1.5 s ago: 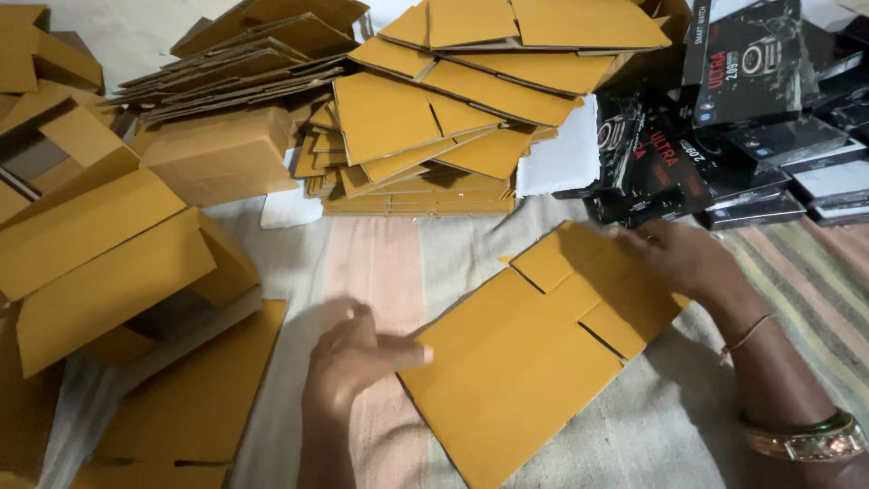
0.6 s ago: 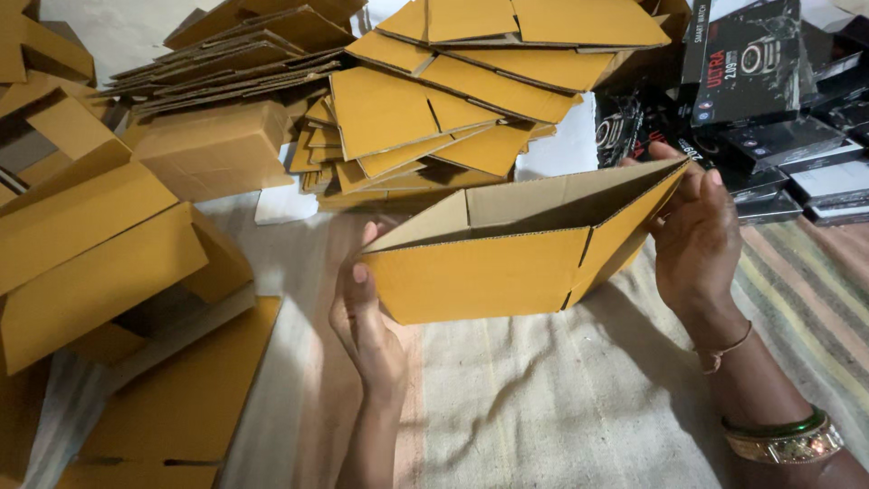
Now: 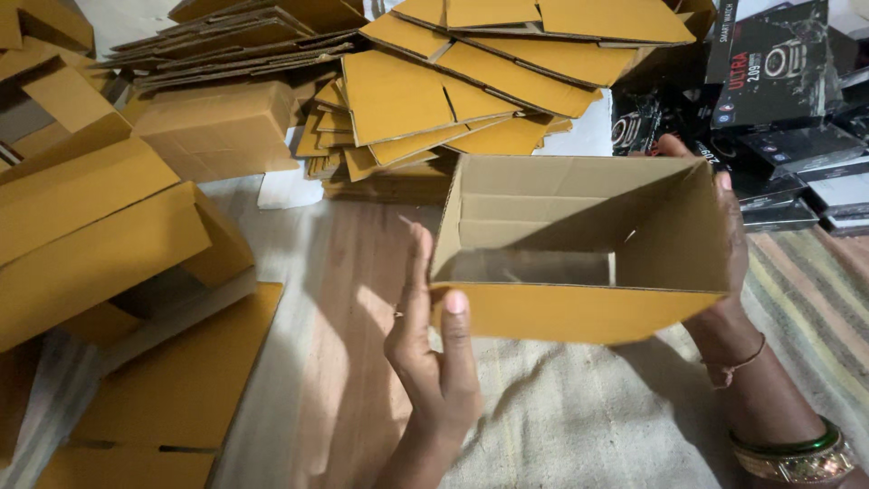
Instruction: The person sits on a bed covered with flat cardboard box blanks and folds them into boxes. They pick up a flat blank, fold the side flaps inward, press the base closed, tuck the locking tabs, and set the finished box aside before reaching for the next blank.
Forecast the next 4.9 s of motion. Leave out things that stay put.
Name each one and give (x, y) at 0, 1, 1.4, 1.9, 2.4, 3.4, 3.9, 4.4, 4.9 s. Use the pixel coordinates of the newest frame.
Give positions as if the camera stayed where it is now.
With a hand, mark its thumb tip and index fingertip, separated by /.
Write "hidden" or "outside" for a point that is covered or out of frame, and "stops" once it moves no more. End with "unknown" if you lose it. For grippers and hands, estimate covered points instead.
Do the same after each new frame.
yellow cardboard box: (577, 251) (582, 276) (580, 275) (589, 281) (592, 280) (591, 279) (585, 277) (581, 285) (574, 289)
left hand: (453, 298)/(416, 240) (468, 324)/(444, 242) (491, 324)/(466, 250) (507, 340)/(494, 277) (521, 349)/(516, 283) (508, 329)/(525, 298) (496, 316)/(523, 293) (499, 297)/(502, 296) (482, 278)/(468, 249)
right hand: (719, 172)/(659, 138) (702, 178)/(647, 163) (693, 181)/(660, 181) (698, 207)/(664, 178) (710, 211)/(652, 182) (713, 239)/(684, 164) (685, 208)/(667, 178) (627, 230)/(613, 230) (665, 257)/(627, 238)

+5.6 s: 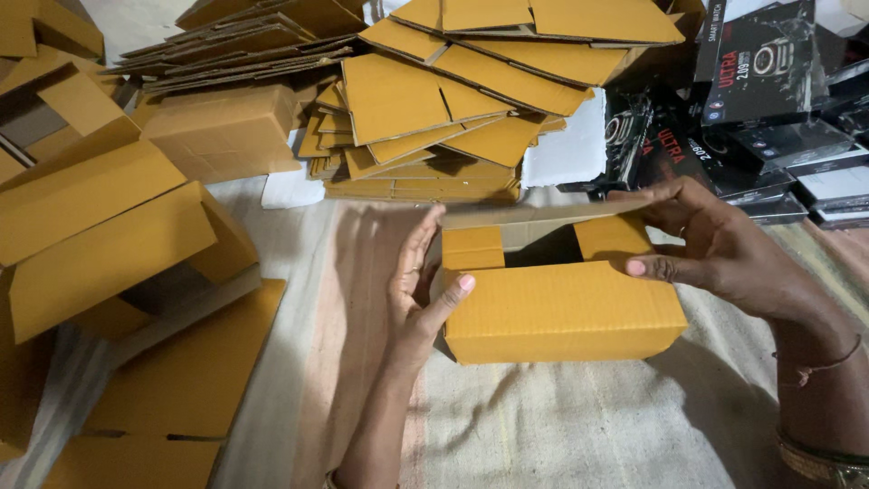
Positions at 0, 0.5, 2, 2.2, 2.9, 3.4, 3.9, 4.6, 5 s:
left hand: (468, 279)/(435, 215) (457, 265)/(451, 269) (606, 349)/(485, 229) (586, 349)/(559, 243) (580, 346)/(536, 259) (573, 364)/(529, 254) (569, 359)/(473, 235) (551, 350)/(532, 241) (572, 360)/(524, 228)
right hand: (636, 262)/(629, 212) (630, 271)/(620, 237) (606, 261)/(620, 213) (594, 264)/(599, 246) (570, 278)/(572, 253) (560, 285)/(556, 250) (602, 261)/(623, 247) (561, 287)/(561, 243) (548, 293)/(545, 218)

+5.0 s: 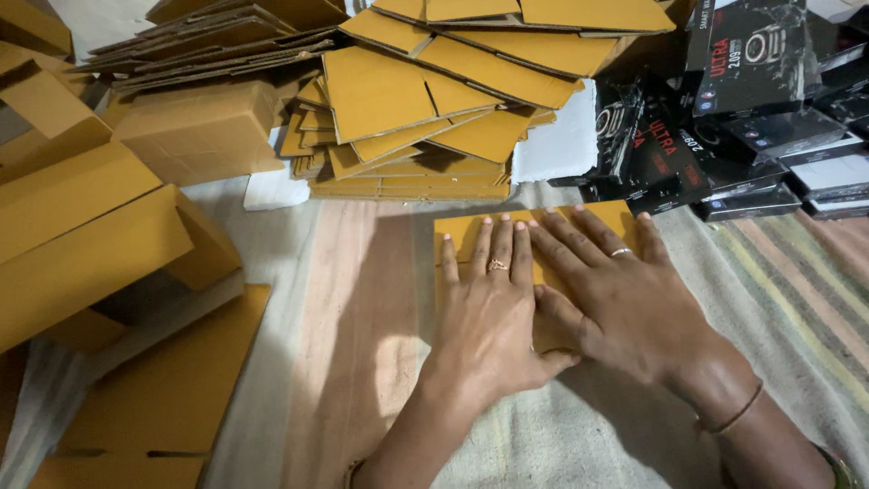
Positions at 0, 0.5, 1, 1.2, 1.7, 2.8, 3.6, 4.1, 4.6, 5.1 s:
yellow cardboard box: (550, 278) (550, 280) (550, 284) (549, 284) (543, 277) (551, 279) (576, 243) (558, 233) (547, 237) (537, 285)
left hand: (566, 363)/(514, 227) (566, 346)/(481, 215) (553, 361)/(443, 225) (565, 378)/(483, 218) (606, 388)/(517, 228) (468, 248)/(454, 241) (479, 255)/(480, 255) (487, 306)/(475, 255) (457, 286)/(453, 242) (460, 405)/(459, 278)
right hand: (540, 296)/(535, 218) (561, 258)/(579, 190) (569, 259)/(645, 198) (579, 266)/(600, 207) (551, 287)/(536, 221) (620, 234)/(644, 202) (663, 202)/(654, 168) (653, 226)/(642, 175) (616, 291)/(605, 214) (628, 308)/(615, 272)

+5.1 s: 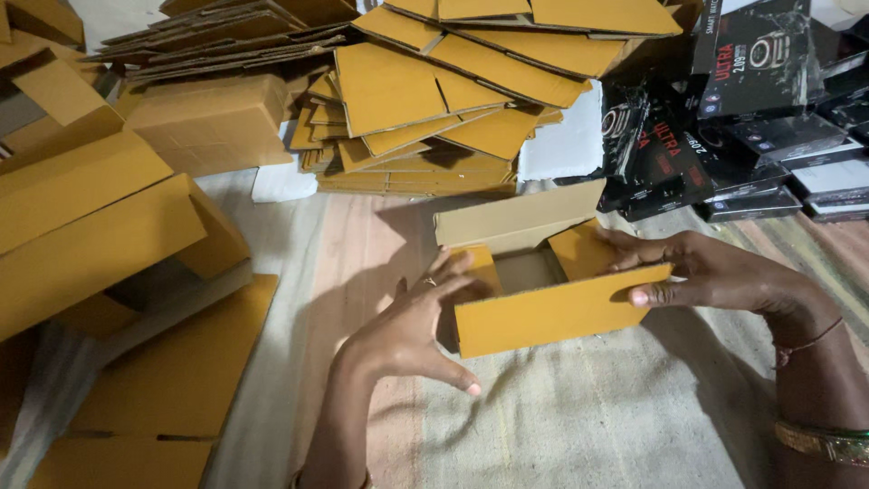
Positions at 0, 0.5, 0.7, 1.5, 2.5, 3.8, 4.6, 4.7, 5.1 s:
left hand: (466, 393)/(467, 271) (470, 282)/(471, 270) (464, 293)/(433, 257) (471, 292)/(456, 293) (499, 278)/(461, 235) (486, 268)/(436, 232) (560, 322)/(499, 250) (550, 310)/(482, 244) (501, 278)/(431, 239)
right hand: (631, 303)/(618, 269) (623, 257)/(623, 259) (609, 265)/(609, 224) (596, 274)/(590, 242) (564, 257)/(583, 205) (585, 245)/(600, 202) (521, 299)/(513, 236) (535, 278)/(533, 223) (584, 245)/(601, 199)

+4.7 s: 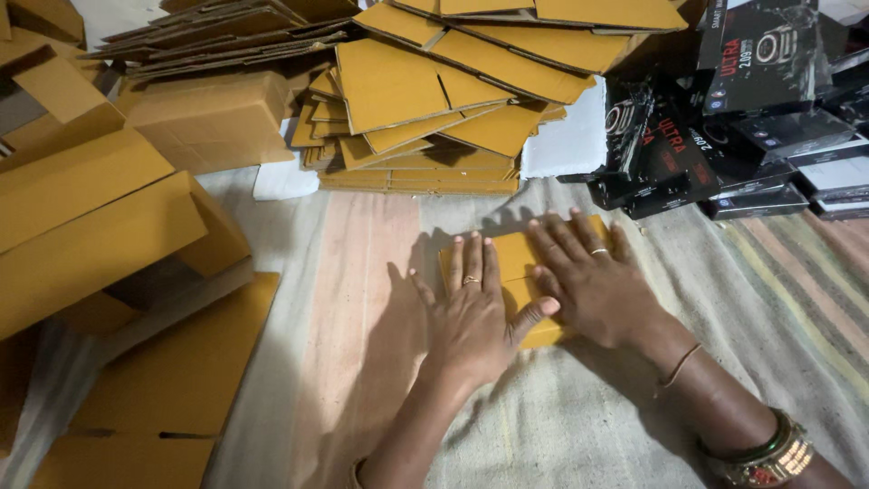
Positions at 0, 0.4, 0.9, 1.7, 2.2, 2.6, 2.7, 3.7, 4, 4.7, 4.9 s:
yellow cardboard box: (546, 284) (549, 288) (545, 282) (547, 286) (532, 283) (527, 284) (526, 280) (528, 273) (528, 274) (522, 277) (520, 274)
left hand: (553, 310)/(483, 242) (503, 277)/(432, 237) (568, 334)/(507, 249) (477, 254)/(412, 231) (479, 294)/(437, 277) (481, 315)/(450, 249) (480, 311)/(440, 234) (608, 313)/(588, 189) (607, 312)/(588, 191) (545, 336)/(505, 214) (507, 343)/(462, 222)
right hand: (537, 277)/(536, 221) (587, 244)/(605, 197) (525, 292)/(513, 239) (592, 234)/(608, 212) (582, 229)/(605, 264) (587, 215)/(577, 221) (588, 214)/(576, 216) (604, 207)/(581, 186) (602, 206)/(579, 186) (591, 207)/(568, 192) (588, 210)/(567, 195)

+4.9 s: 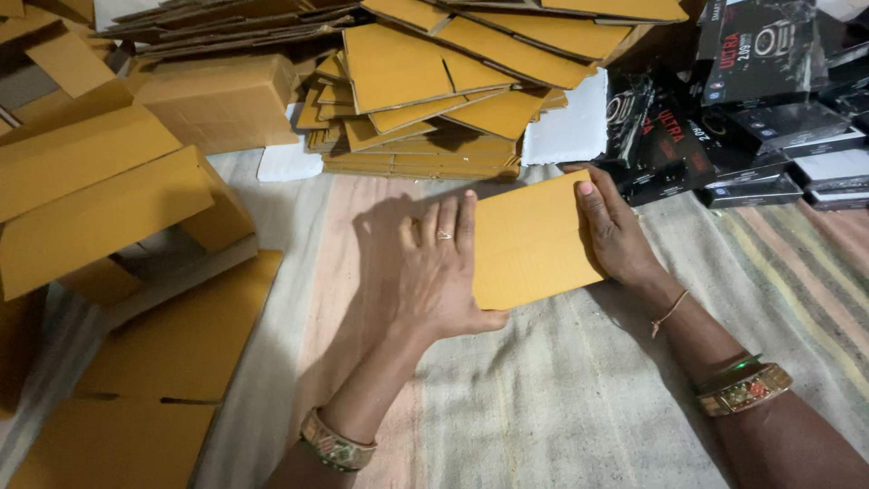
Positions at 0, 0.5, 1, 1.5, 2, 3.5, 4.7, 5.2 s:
left hand: (501, 314)/(461, 193) (498, 317)/(441, 198) (599, 299)/(572, 162) (600, 284)/(573, 162) (543, 305)/(485, 184) (456, 240)/(452, 228) (460, 240)/(449, 226) (458, 242)/(448, 221)
right hand: (584, 184)/(564, 172) (581, 182)/(560, 174) (589, 185)/(574, 168) (588, 186)/(574, 163) (585, 184)/(564, 173) (488, 222)/(472, 174) (523, 194)/(515, 159) (462, 252)/(444, 209)

